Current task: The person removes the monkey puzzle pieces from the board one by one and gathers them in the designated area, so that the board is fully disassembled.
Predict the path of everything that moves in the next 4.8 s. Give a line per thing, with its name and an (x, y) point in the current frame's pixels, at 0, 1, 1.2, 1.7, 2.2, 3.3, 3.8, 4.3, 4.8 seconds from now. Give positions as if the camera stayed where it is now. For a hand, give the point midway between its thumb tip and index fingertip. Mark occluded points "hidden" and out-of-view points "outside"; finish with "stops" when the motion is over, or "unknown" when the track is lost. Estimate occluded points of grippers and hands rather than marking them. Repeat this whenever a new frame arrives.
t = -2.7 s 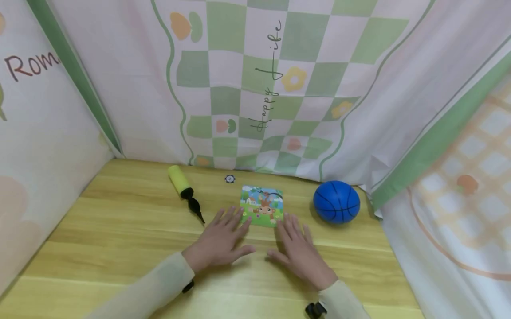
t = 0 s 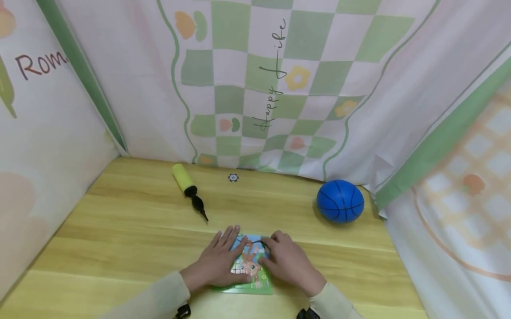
blue puzzle piece with branch: hidden hidden hidden (257, 243) (264, 239) (334, 250) stops
left hand: (260, 256) (260, 256) (260, 256) (260, 256) (260, 256) (259, 255) (250, 250) unknown
right hand: (271, 249) (272, 244) (272, 243) (271, 240) (280, 235) (345, 239) (270, 237) (256, 241) (255, 239)

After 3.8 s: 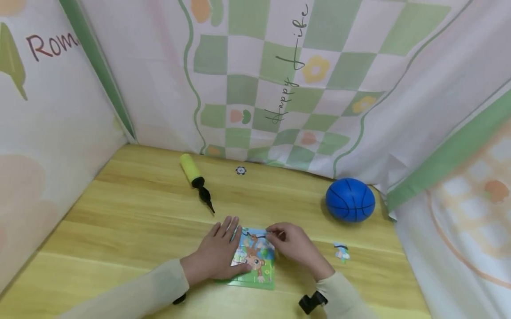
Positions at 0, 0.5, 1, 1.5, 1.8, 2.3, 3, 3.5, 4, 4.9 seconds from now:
blue and orange puzzle piece: (251, 237) (251, 237) (249, 237) (271, 231) (307, 241) (310, 244) stops
puzzle piece with leaves and sky: hidden hidden hidden hidden hidden hidden (233, 236) (233, 236) (235, 236) (284, 242)
right hand: (277, 234) (263, 237) (262, 235) (289, 225) (322, 235) (326, 237) (260, 234) (247, 235) (249, 230) (299, 234)

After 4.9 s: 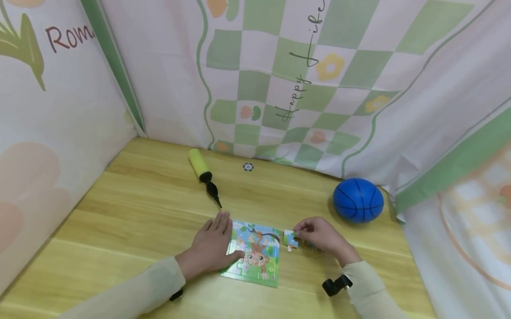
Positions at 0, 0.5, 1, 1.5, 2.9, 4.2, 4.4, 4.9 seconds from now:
puzzle piece with monkey eye and ear: hidden (270, 255) (270, 255) (268, 254) (350, 280) stops
green puzzle piece with monkey paw: hidden hidden hidden hidden (265, 272) (267, 270) (293, 269) (326, 276)
right hand: (306, 232) (297, 241) (283, 254) (283, 250) (354, 264) (279, 260) (304, 259) (337, 265)

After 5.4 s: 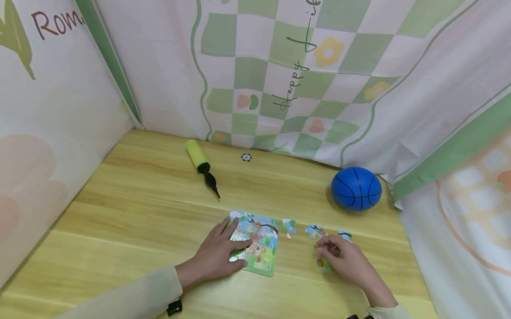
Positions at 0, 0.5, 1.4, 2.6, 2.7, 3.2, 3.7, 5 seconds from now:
puzzle piece with monkey face: hidden (252, 246) (252, 242) (291, 258) (291, 258) hidden hidden (291, 258)
green and white puzzle piece: hidden hidden hidden hidden hidden (235, 238) (235, 238) (278, 243)
right hand: (327, 247) (274, 247) (259, 231) (303, 247) (301, 246) (264, 236) (246, 233) (293, 237)

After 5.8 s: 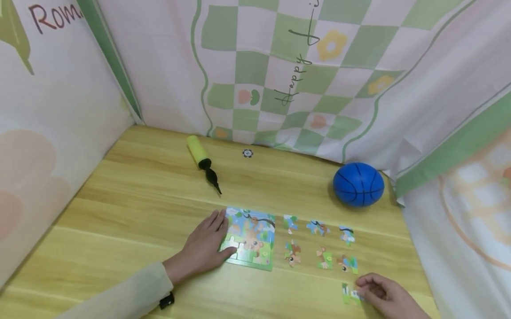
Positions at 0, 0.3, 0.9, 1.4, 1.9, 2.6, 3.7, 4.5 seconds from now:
green puzzle piece with purple flower: (247, 253) (247, 253) (247, 253) (245, 254) (263, 261) (326, 294) hidden hidden
right hand: (367, 287) (343, 267) (261, 251) (260, 248) (280, 254) (343, 288) (275, 244) unknown

